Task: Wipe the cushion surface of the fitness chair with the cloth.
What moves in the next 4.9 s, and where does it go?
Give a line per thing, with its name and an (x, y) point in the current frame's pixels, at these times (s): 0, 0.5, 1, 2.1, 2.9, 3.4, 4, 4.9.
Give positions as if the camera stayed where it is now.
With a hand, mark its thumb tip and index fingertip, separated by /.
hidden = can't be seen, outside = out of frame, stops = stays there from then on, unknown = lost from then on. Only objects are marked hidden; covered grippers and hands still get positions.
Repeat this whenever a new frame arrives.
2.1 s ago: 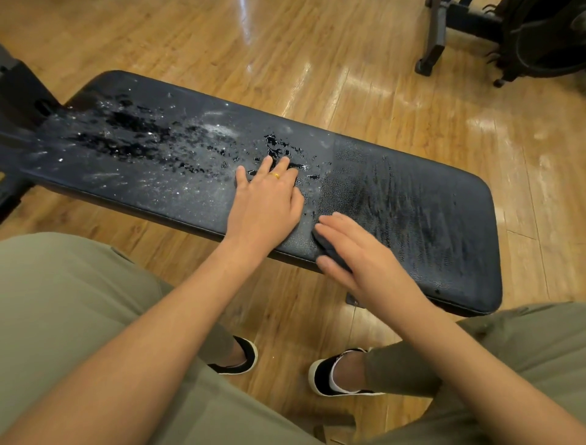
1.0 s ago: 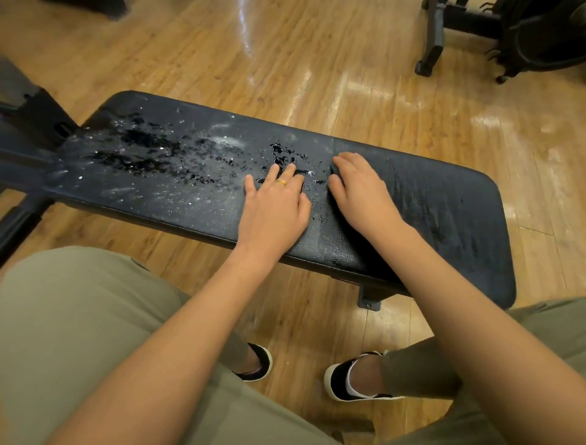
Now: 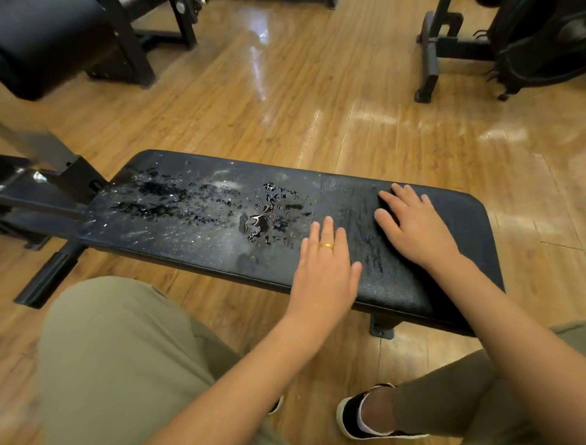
small dark cloth: (331, 209) (346, 178) (341, 177) (326, 254) (332, 186) (330, 175) (315, 227) (323, 171)
left hand: (357, 260)/(337, 229) (348, 186)/(342, 166) (341, 182)/(334, 174) (326, 270)/(317, 244) (331, 195)/(322, 174) (327, 184)/(321, 172) (314, 240)/(306, 214) (320, 179)/(315, 172)
right hand: (379, 211)/(383, 194) (380, 211)/(382, 191) (380, 211)/(383, 191) (379, 210)/(383, 192) (369, 205)/(371, 185) stops

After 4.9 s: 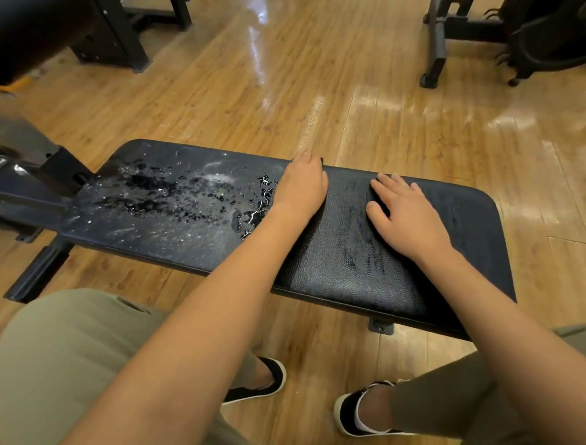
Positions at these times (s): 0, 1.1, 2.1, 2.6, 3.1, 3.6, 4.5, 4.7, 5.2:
small dark cloth: (322, 164) (307, 207) (309, 161) (304, 180) (286, 217) (275, 239) (300, 162) (294, 180) (290, 184)
left hand: (319, 173)/(314, 165) (303, 215)/(299, 194) (306, 165)/(301, 161) (300, 186)/(298, 176) (282, 223)/(281, 198) (270, 249)/(269, 222) (293, 169)/(290, 165) (288, 185)/(285, 166) (284, 191)/(282, 172)
right hand: (373, 201)/(375, 179) (372, 202)/(374, 183) (352, 203)/(363, 178) (353, 202)/(364, 180) (354, 202)/(365, 178) (354, 203)/(365, 181) (327, 198)/(334, 173) stops

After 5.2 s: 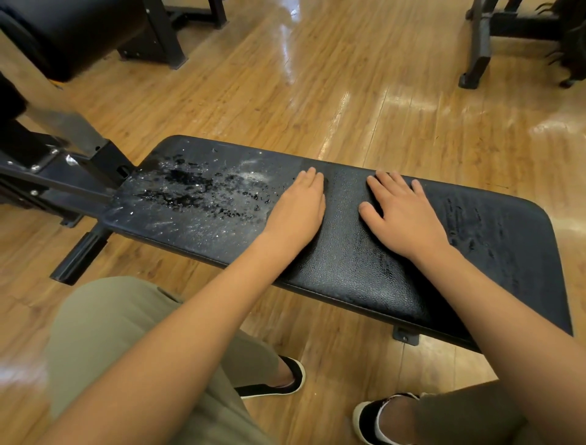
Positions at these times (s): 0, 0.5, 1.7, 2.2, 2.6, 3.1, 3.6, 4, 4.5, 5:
small dark cloth: (325, 185) (314, 203) (320, 176) (312, 190) (308, 188) (293, 211) (284, 241) (317, 163) (306, 173) (291, 197)
left hand: (319, 193)/(317, 173) (307, 213)/(306, 193) (316, 183)/(312, 166) (306, 193)/(304, 173) (301, 195)/(300, 176) (287, 220)/(287, 196) (280, 246)/(280, 217) (312, 167)/(309, 160) (301, 177)/(300, 162) (285, 204)/(283, 182)
right hand: (364, 202)/(372, 177) (365, 202)/(373, 177) (365, 203)/(372, 179) (365, 203)/(373, 179) (365, 203)/(373, 178) (365, 202)/(373, 179) (345, 201)/(352, 177) stops

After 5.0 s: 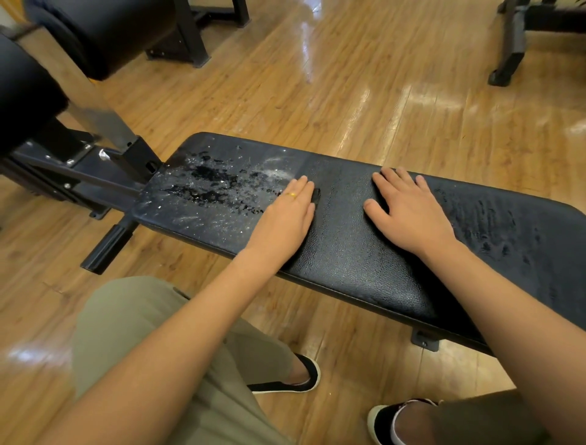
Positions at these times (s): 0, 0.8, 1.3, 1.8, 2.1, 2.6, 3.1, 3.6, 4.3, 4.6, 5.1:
small dark cloth: (315, 195) (299, 210) (317, 191) (319, 171) (318, 167) (298, 196) (274, 236) (313, 163) (298, 201) (306, 159) (297, 168)
left hand: (309, 202)/(308, 180) (295, 218)/(292, 196) (313, 196)/(311, 177) (317, 179)/(313, 166) (311, 170)/(310, 155) (292, 200)/(292, 179) (267, 244)/(269, 217) (306, 166)/(306, 154) (292, 204)/(294, 182) (299, 163)/(298, 158) (290, 172)/(292, 156)

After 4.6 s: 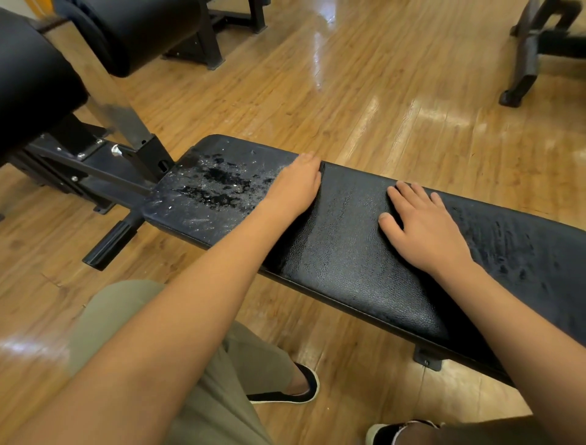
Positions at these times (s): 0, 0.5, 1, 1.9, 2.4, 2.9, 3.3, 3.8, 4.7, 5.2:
small dark cloth: (321, 169) (312, 177) (296, 203) (292, 218) (313, 158) (309, 168) (284, 200) (261, 231) (298, 159) (297, 165)
left hand: (314, 172)/(313, 167) (304, 181)/(307, 165) (290, 206)/(292, 187) (290, 221)/(291, 197) (307, 163)/(307, 160) (303, 172)/(303, 164) (279, 201)/(282, 182) (252, 237)/(257, 213) (293, 161)/(294, 150) (292, 167)/(293, 160)
right hand: (384, 214)/(391, 190) (384, 212)/(392, 189) (385, 213)/(392, 189) (349, 209)/(355, 183) (348, 211)/(354, 184) (349, 210)/(355, 183) (349, 209)/(355, 183) (349, 209)/(355, 183) (334, 200)/(345, 176) (334, 200)/(346, 176)

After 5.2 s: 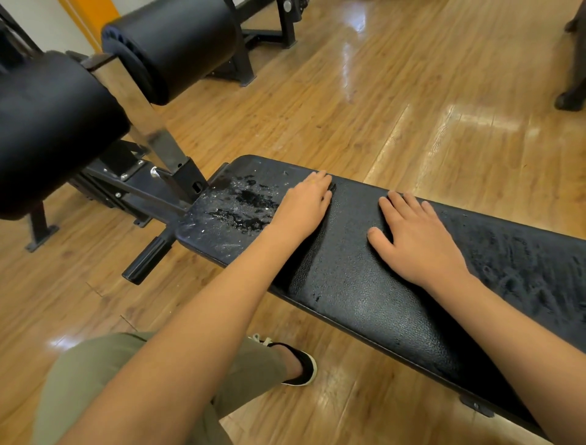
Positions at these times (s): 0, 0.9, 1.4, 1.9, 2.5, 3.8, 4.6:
small dark cloth: (331, 187) (309, 214) (284, 256) (329, 172) (324, 174) (287, 224) (318, 165)
left hand: (326, 190)/(326, 181) (301, 221)/(306, 201) (278, 259)/(283, 236) (324, 175)/(324, 171) (317, 177)/(320, 164) (278, 230)/(285, 210) (311, 167)/(312, 167)

